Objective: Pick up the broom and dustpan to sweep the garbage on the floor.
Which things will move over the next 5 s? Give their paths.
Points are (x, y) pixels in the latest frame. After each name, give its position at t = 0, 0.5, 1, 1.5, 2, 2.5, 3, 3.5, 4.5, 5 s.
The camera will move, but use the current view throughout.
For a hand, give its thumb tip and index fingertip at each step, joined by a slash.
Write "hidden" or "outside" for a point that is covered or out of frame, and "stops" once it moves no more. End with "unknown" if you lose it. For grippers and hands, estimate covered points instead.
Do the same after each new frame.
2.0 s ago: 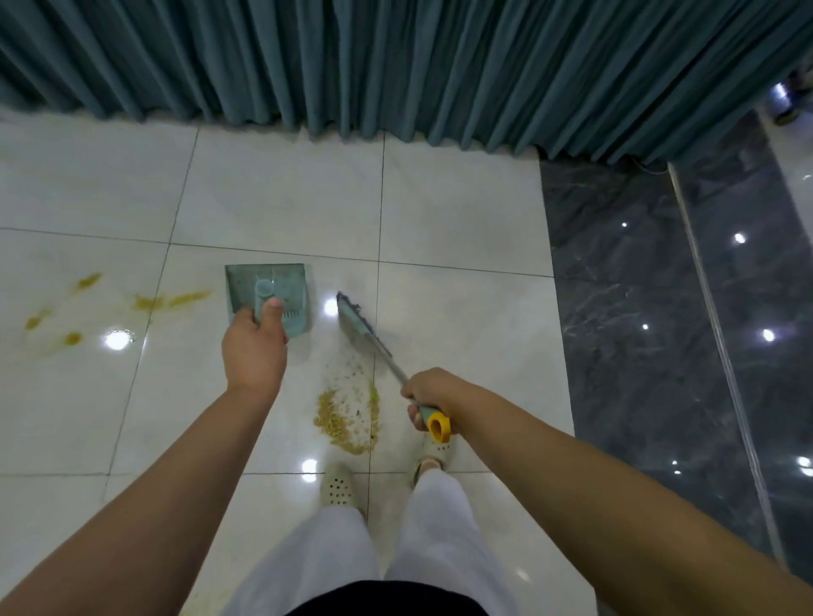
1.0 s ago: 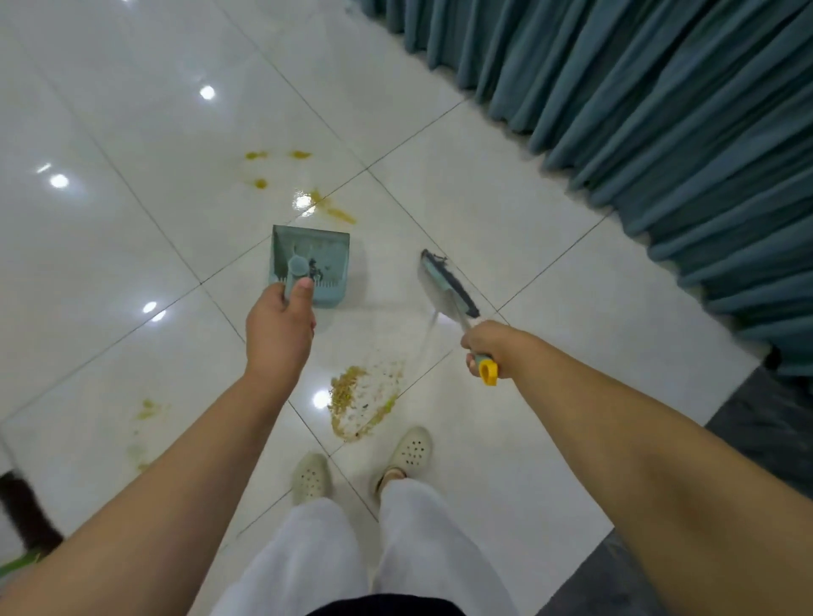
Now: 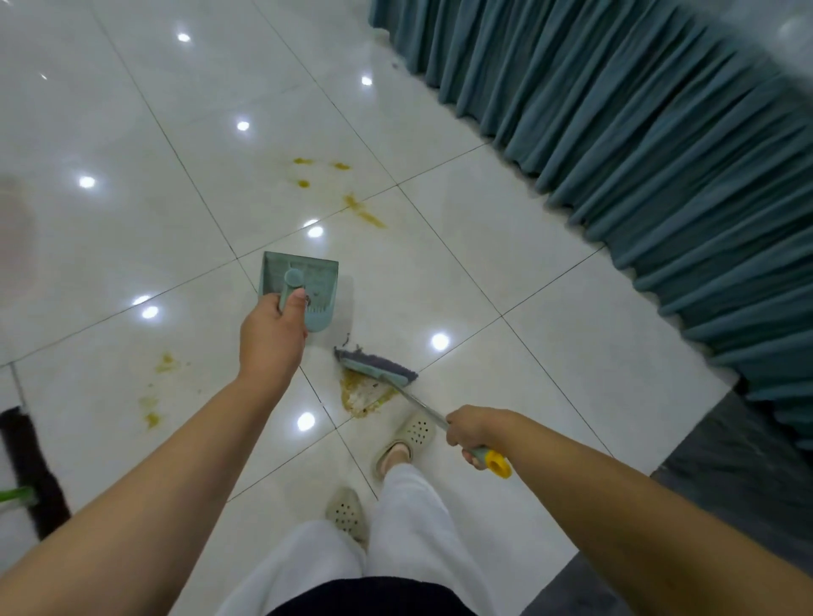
teal long-handled dustpan: (301, 285) (264, 321) (236, 340) (224, 343) (243, 390) (315, 483) (305, 538) (294, 597) outside outside
teal broom with yellow handle tip: (422, 405) (455, 411) (382, 439) (388, 418) (393, 410) (469, 442) (453, 448) (473, 489) (483, 511) (472, 553)
left hand: (295, 287)/(300, 314) (258, 323)/(261, 354) (232, 339)/(241, 370) (219, 343)/(229, 373) (226, 387)/(243, 413) (296, 478)/(321, 501) (282, 542)/(307, 565) (256, 594)/outside outside outside
right hand: (454, 438)/(453, 441) (484, 445)/(481, 442) (401, 474)/(405, 485) (414, 446)/(414, 450) (430, 430)/(428, 430) (527, 455)/(519, 449) (507, 456)/(493, 442) (536, 504)/(521, 500) (527, 535)/(522, 532) (517, 587)/(510, 581)

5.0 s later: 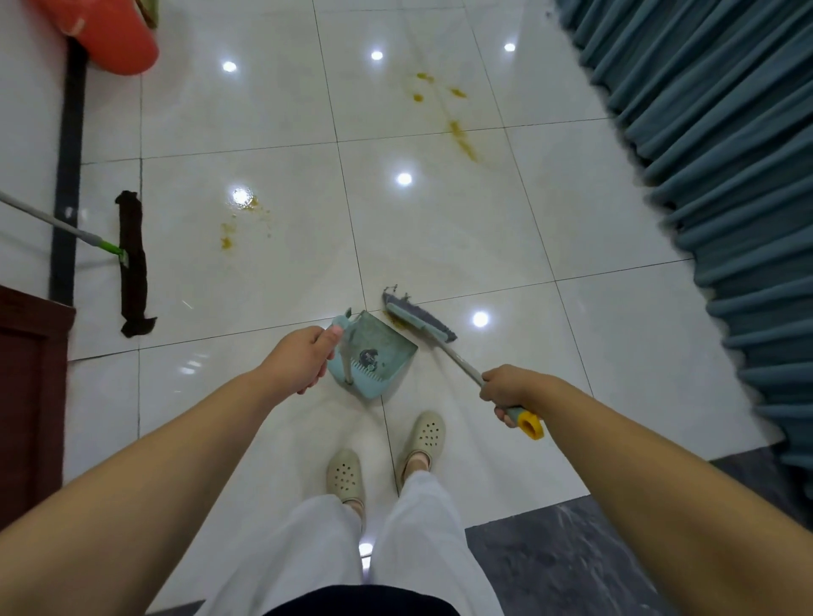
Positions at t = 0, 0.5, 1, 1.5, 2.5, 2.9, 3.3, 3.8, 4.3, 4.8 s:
teal long-handled dustpan: (371, 356) (359, 370) (371, 376) (446, 408) (473, 432) (479, 447) (472, 460) (460, 483) (431, 518) (420, 558)
teal broom with yellow handle tip: (460, 362) (462, 399) (466, 350) (527, 368) (561, 409) (573, 396) (554, 405) (567, 442) (540, 457) (551, 508)
pile of yellow food scraps: (409, 329) (382, 340) (377, 373) (453, 406) (483, 429) (486, 445) (476, 456) (466, 479) (436, 515) (425, 552)
left hand: (338, 323)/(329, 358) (335, 327)/(327, 362) (332, 346)/(326, 369) (388, 394)/(371, 432) (411, 420)/(411, 442) (408, 437)/(405, 471) (407, 454)/(403, 484) (401, 480)/(395, 515) (374, 512)/(366, 545) (362, 545)/(352, 578)
right hand: (487, 396)/(482, 398) (509, 430)/(498, 418) (504, 376)/(498, 372) (575, 391)/(565, 393) (619, 418)/(597, 409) (636, 405)/(607, 390) (596, 417)/(592, 415) (635, 444)/(608, 431) (586, 474)/(576, 468) (614, 522)/(593, 506)

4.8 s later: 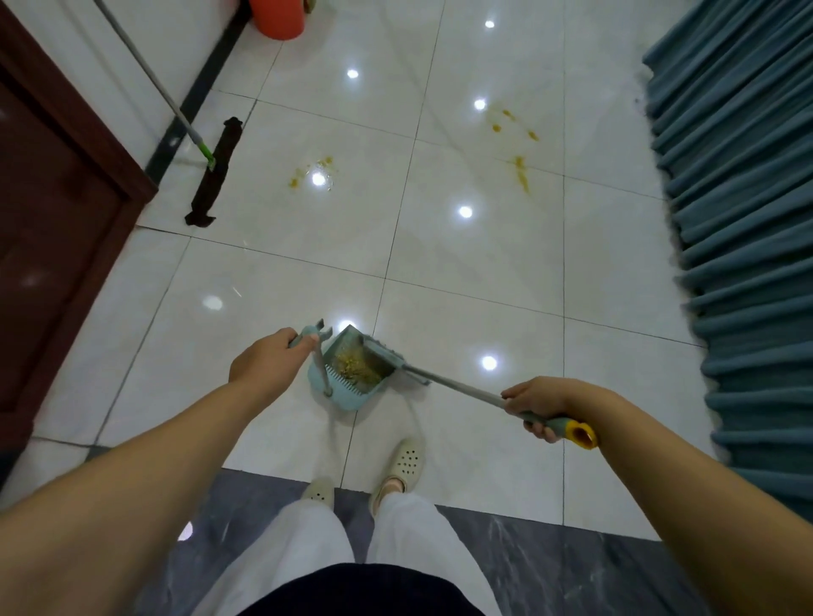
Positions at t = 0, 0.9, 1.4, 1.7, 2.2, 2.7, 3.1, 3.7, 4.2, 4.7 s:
teal long-handled dustpan: (349, 370) (315, 402) (286, 420) (274, 432) (242, 455) (229, 470) (208, 504) (232, 525) (291, 562) (339, 405)
teal broom with yellow handle tip: (467, 390) (443, 425) (410, 433) (394, 459) (393, 438) (353, 486) (363, 476) (347, 527) (439, 535) (456, 405)
pile of yellow food scraps: (354, 367) (322, 399) (293, 421) (277, 427) (250, 456) (235, 469) (218, 504) (237, 522) (300, 560) (343, 404)
left hand: (311, 332)/(293, 360) (273, 355)/(256, 382) (240, 377)/(225, 403) (225, 388)/(212, 414) (188, 411)/(170, 443) (179, 425)/(173, 451) (158, 452)/(144, 486) (158, 503)/(154, 528) (221, 538)/(215, 582) (264, 391)/(260, 428)
right hand: (513, 409)/(503, 403) (490, 449)/(481, 439) (437, 459)/(438, 464) (439, 485)/(433, 476) (419, 467)/(425, 471) (395, 511)/(397, 502) (396, 502)/(401, 509) (385, 543)/(390, 550) (484, 570)/(479, 558) (495, 440)/(496, 444)

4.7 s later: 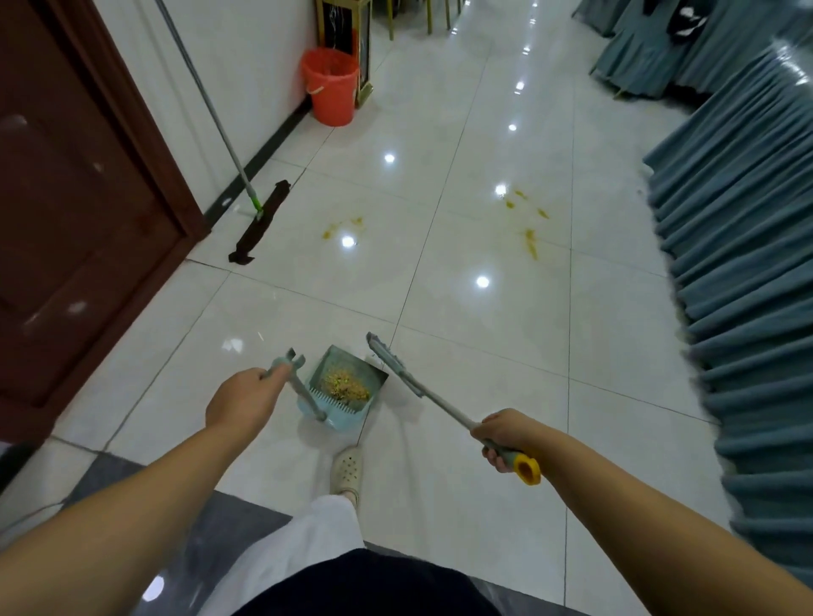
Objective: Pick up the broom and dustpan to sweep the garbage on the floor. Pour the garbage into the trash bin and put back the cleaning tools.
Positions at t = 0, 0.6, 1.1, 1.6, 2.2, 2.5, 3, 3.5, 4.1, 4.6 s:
teal long-handled dustpan: (340, 387) (381, 233) (444, 153) (435, 80) outside outside outside outside outside outside
teal broom with yellow handle tip: (443, 405) (474, 253) (519, 156) (498, 91) (476, 22) outside outside outside outside outside
pile of yellow food scraps: (344, 387) (386, 234) (447, 152) (438, 80) outside outside outside outside outside hidden
left hand: (282, 363)/(272, 399) (355, 210)/(339, 234) (410, 122)/(400, 155) (409, 58)/(401, 87) outside/(384, 7) outside outside outside outside outside
right hand: (476, 439)/(477, 444) (494, 273)/(497, 276) (542, 167)/(544, 171) (514, 101)/(517, 103) (490, 27)/(492, 29) outside outside outside outside outside

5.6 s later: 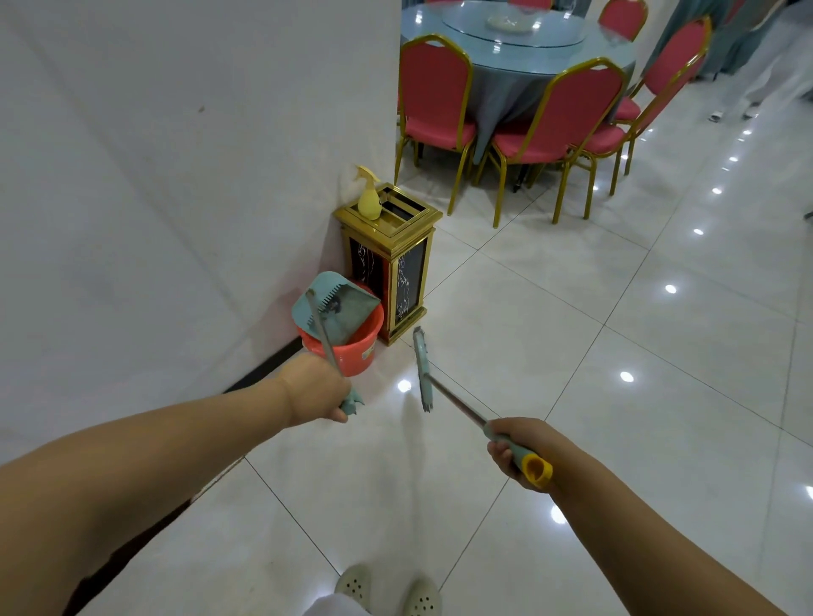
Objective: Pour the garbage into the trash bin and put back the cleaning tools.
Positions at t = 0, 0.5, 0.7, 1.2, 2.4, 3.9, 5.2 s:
teal long-handled dustpan: (334, 311) (327, 309) (313, 306) (324, 356) (392, 447) (404, 428) (447, 264)
teal broom with yellow handle tip: (464, 406) (449, 399) (446, 389) (453, 363) (418, 413) (419, 464) (476, 285)
left hand: (345, 411)/(324, 392) (343, 371)/(313, 350) (321, 324)/(290, 318) (276, 280)/(245, 316) (402, 429)/(397, 459) (431, 473)/(414, 482) (473, 277)/(468, 279)
right hand: (489, 429)/(493, 437) (469, 423)/(470, 433) (465, 410)/(466, 421) (483, 376)/(471, 386) (440, 399)/(435, 412) (427, 442)/(425, 460) (488, 220)/(486, 225)

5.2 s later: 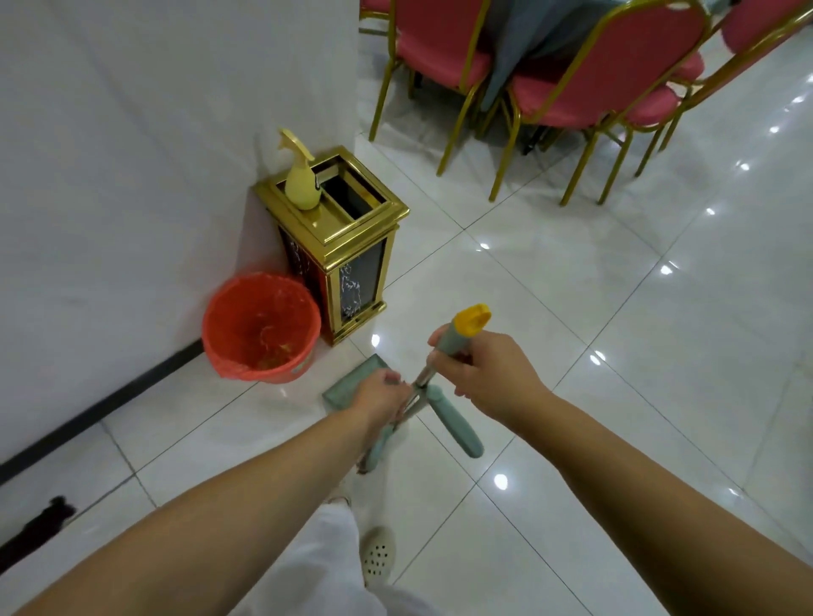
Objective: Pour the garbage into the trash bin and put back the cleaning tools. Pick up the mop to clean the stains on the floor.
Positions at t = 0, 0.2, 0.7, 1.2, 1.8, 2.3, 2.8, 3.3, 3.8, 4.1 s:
teal long-handled dustpan: (360, 387) (353, 345) (350, 294) (386, 302) (369, 378) (369, 378) (369, 378) hidden hidden hidden
teal broom with yellow handle tip: (414, 394) (417, 349) (415, 300) (437, 308) (437, 311) (437, 311) hidden hidden hidden hidden
left hand: (409, 390)/(404, 383) (432, 347)/(441, 336) (428, 287)/(425, 297) (447, 291)/(451, 289) (417, 317)/(412, 299) (197, 400)/(197, 397) outside outside outside outside
right hand: (432, 351)/(430, 351) (422, 310)/(431, 312) (414, 253)/(421, 253) (443, 260)/(442, 249) (471, 288)/(475, 289) (218, 354)/(215, 365) outside outside unknown

